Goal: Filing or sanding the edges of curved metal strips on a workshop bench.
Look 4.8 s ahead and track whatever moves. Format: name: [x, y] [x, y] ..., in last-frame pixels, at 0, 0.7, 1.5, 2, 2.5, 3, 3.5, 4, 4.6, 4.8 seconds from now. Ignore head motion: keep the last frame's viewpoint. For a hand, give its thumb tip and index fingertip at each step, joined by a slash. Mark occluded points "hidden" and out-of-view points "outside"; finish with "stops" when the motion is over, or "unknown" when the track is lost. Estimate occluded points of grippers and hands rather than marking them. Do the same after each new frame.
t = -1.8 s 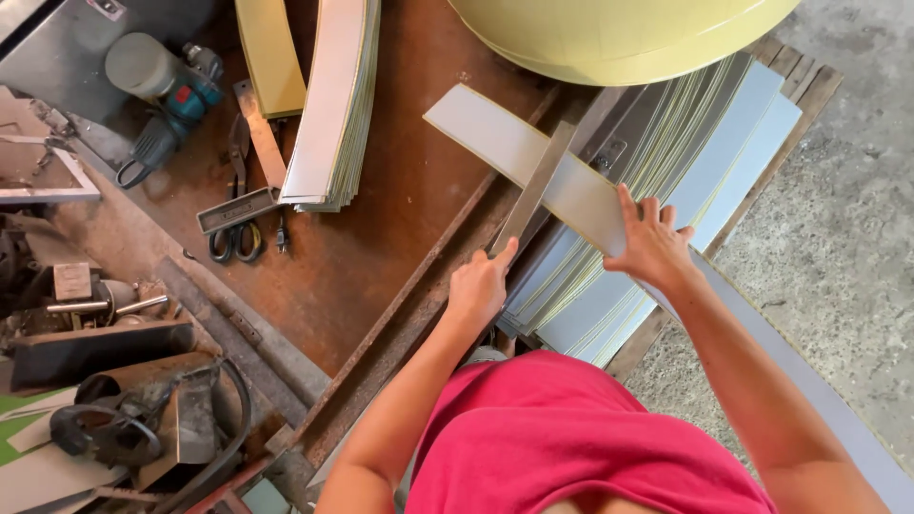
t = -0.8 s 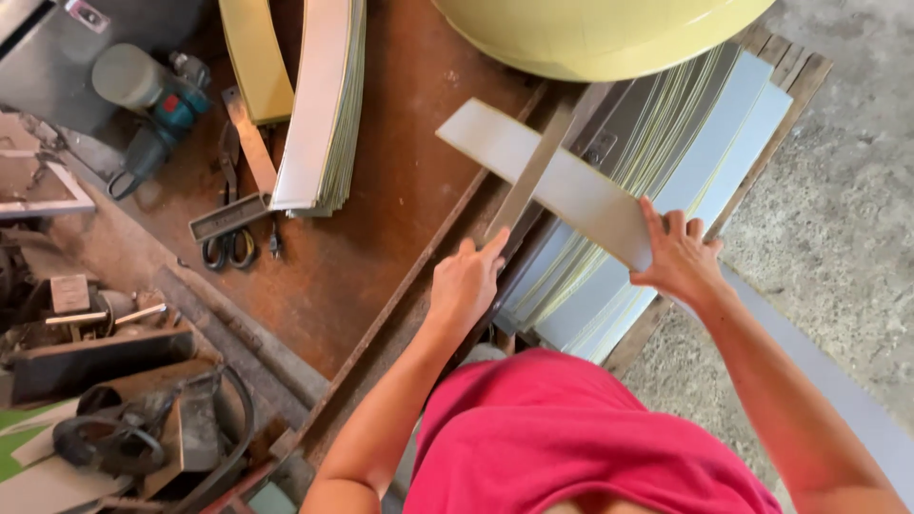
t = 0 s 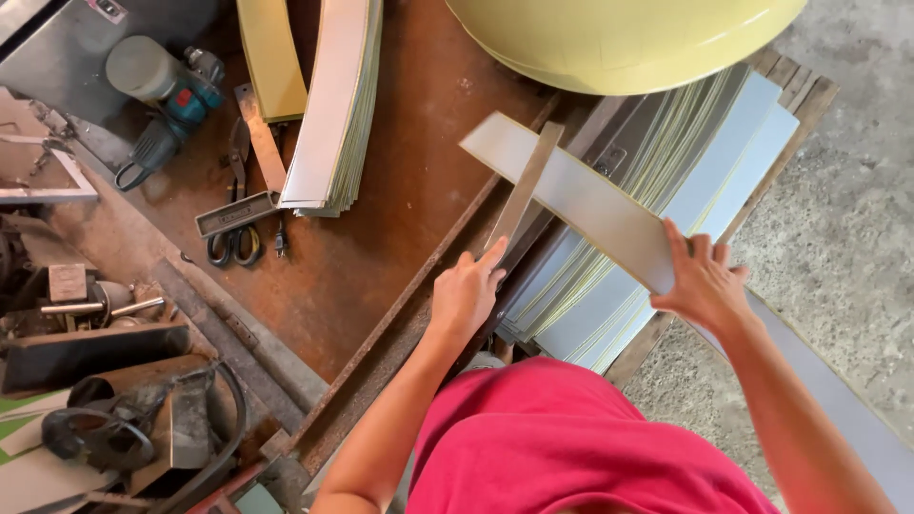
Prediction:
flat metal file with dark handle: [513, 211] [432, 206] [501, 241] [434, 213] [434, 229] stops
curved grey metal strip with yellow edges: [721, 300] [736, 298] [783, 325] [706, 262] [613, 237] [536, 154] [461, 163] [386, 102] [325, 42] [346, 45]
left hand: [499, 267]/[505, 234] [438, 251]/[436, 233] [487, 297]/[489, 266] [440, 261]/[425, 231] [508, 376]/[544, 373] [346, 293]/[381, 344] [410, 438]/[400, 397] [474, 247]/[448, 221] [305, 122]/[294, 119] [352, 119]/[307, 110]
right hand: [656, 303]/[672, 215] [696, 331]/[724, 240] [743, 353]/[777, 270] [701, 324]/[738, 233] [613, 296]/[633, 200] [541, 239]/[552, 131] [460, 235]/[449, 124] [313, 123]/outside [494, 199]/[487, 179] [503, 210]/[491, 203]

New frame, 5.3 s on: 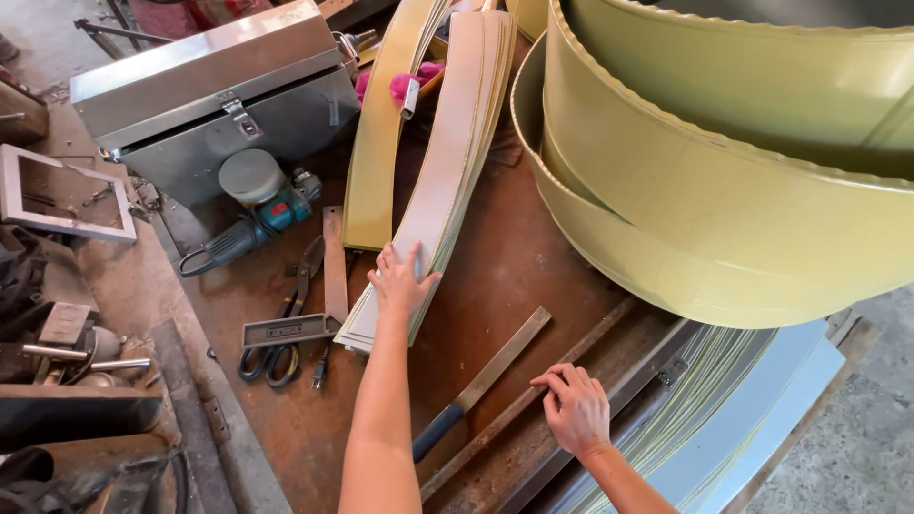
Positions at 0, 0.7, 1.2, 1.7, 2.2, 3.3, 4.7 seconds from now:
curved grey metal strip with yellow edges: [447, 174] [397, 176] stops
curved grey metal strip with yellow edges: hidden hidden hidden hidden hidden [695, 437] outside
left hand: [437, 277]/[413, 240] [610, 378]/[595, 337] [625, 406]/[626, 364] [633, 407]/[634, 366] [632, 407]/[633, 368] [625, 402]/[626, 364] [562, 384]/[560, 357]
right hand: [550, 392]/[537, 386] [596, 403]/[600, 386] [595, 434]/[625, 433] [618, 431]/[638, 424] [617, 424]/[632, 425] [630, 460]/[683, 490] outside

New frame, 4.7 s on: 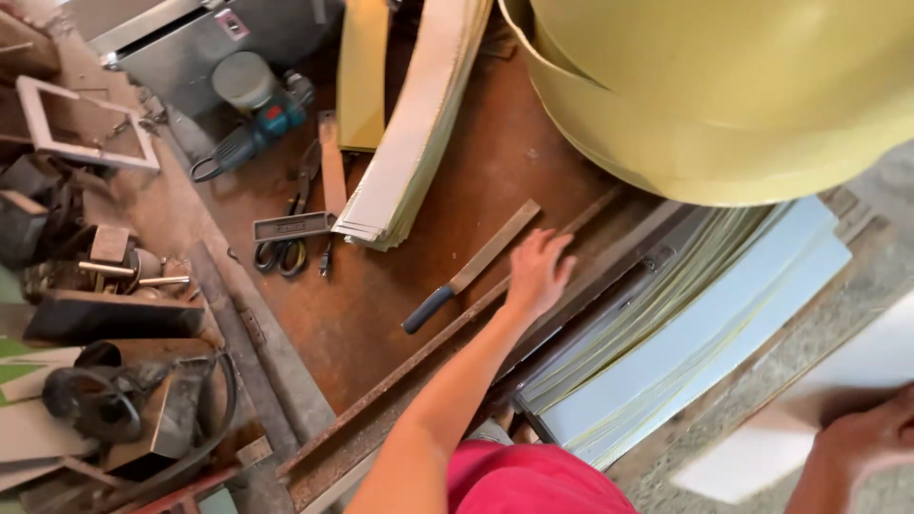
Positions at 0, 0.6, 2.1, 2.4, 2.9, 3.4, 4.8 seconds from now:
flat metal file with dark handle: [474, 267] [449, 269] [526, 314] [542, 278] [544, 275] [530, 297] [533, 268]
curved grey metal strip with yellow edges: [878, 364] [488, 176] [479, 169] [478, 167] [498, 179] [498, 177] [522, 219]
left hand: [568, 265]/[564, 241] [435, 300]/[433, 275] [502, 370]/[513, 340] [511, 363]/[520, 330] [509, 364]/[519, 333] [506, 354]/[519, 326] [499, 324]/[522, 300]
right hand: [901, 390]/[896, 380] [542, 181]/[550, 164] [582, 313]/[576, 306] [587, 308]/[574, 304] [601, 320]/[591, 311] [617, 326]/[606, 314] [547, 301]/[587, 232]

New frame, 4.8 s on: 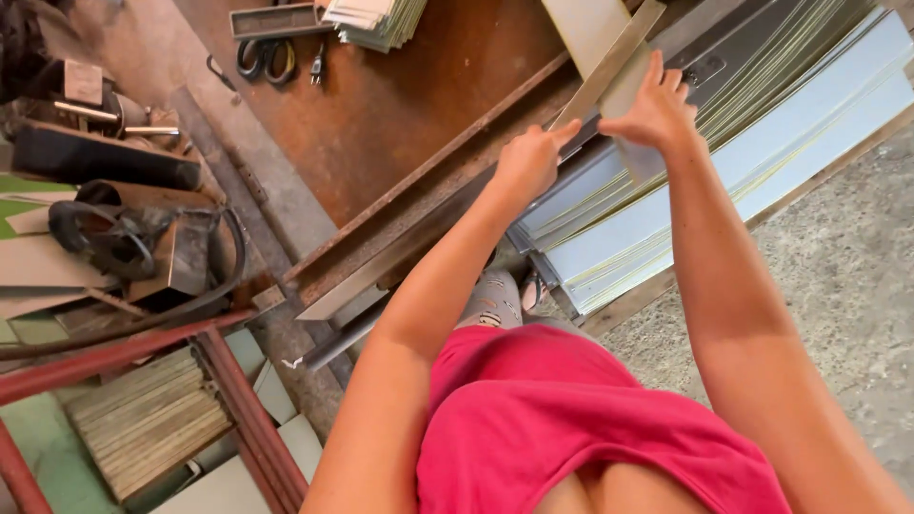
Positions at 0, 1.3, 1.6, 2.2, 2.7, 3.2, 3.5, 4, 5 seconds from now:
flat metal file with dark handle: [586, 97] [585, 76] [600, 63] [567, 83] [567, 109] [596, 73] [582, 87] [570, 98] [572, 97]
curved grey metal strip with yellow edges: [588, 26] outside outside outside outside [588, 5] [588, 11] [593, 4] [604, 41]
left hand: [547, 152]/[579, 123] [552, 149]/[566, 108] [560, 141]/[576, 105] [544, 141]/[561, 106] [542, 162]/[562, 130] [551, 152]/[569, 117] [546, 155]/[562, 122] [541, 154]/[559, 123] [526, 162]/[550, 132]
right hand: [601, 133]/[661, 48] [596, 128]/[664, 49] [600, 133]/[665, 54] [602, 135]/[669, 55] [595, 139]/[670, 61] [608, 154]/[674, 74] [609, 161]/[674, 77] [598, 136]/[671, 56] [614, 168]/[683, 88]

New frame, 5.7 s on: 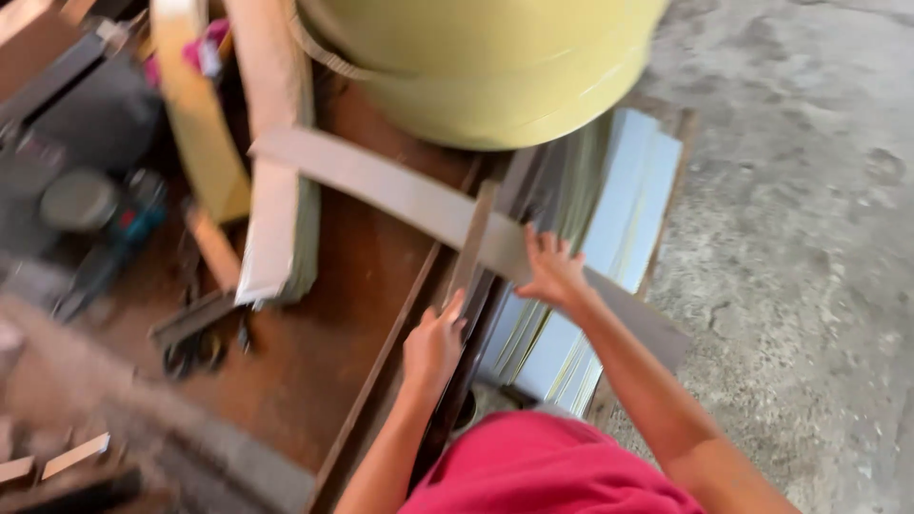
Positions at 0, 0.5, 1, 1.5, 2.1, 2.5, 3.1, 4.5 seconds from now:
curved grey metal strip with yellow edges: [486, 233] [493, 232] [501, 234] [498, 232] [530, 259] [527, 260] [547, 270] [559, 280]
left hand: [460, 322]/[462, 293] [453, 320]/[460, 287] [450, 310]/[447, 281] [457, 315]/[456, 288] [461, 320]/[460, 287] [456, 319]/[456, 287] [457, 305]/[449, 298] [467, 317]/[465, 301]
right hand: [517, 299]/[533, 224] [505, 283]/[517, 216] [519, 292]/[528, 221] [492, 281]/[503, 209] [517, 300]/[526, 228] [493, 285]/[500, 217] [514, 295]/[522, 226] [520, 298]/[523, 224]

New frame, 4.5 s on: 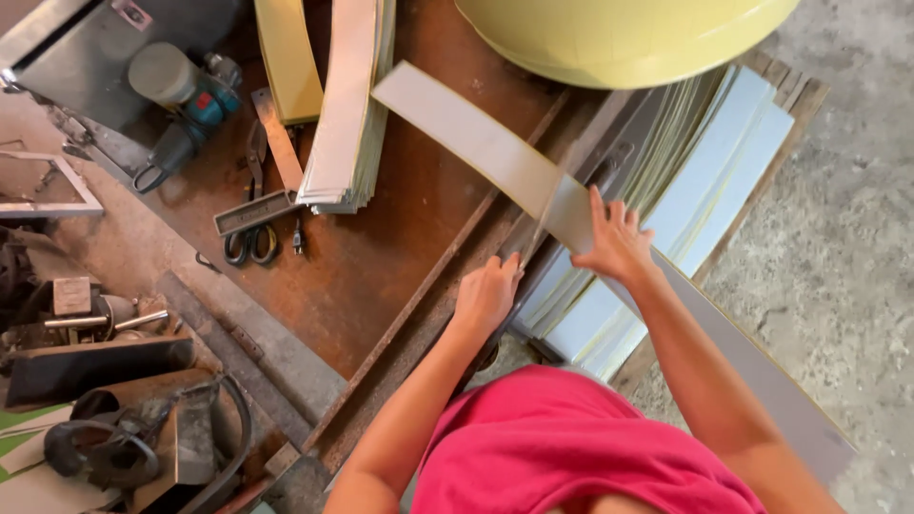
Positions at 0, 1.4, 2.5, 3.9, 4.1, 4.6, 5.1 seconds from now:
flat metal file with dark handle: [534, 240] [496, 201] [503, 225] [416, 222] [408, 239] stops
curved grey metal strip with yellow edges: [626, 254] [686, 285] [729, 342] [714, 263] [568, 170] [409, 91] [324, 46]
left hand: [518, 276]/[519, 259] [452, 246]/[443, 242] [450, 264]/[445, 258] [423, 260]/[403, 238] [516, 289]/[492, 252] [413, 266]/[403, 251] [310, 179]/[305, 181]
right hand: [577, 265]/[598, 186] [630, 301]/[637, 219] [722, 397]/[729, 309] [693, 315]/[724, 224] [560, 226]/[591, 125] [447, 110]/[464, 48] [493, 214]/[487, 206]

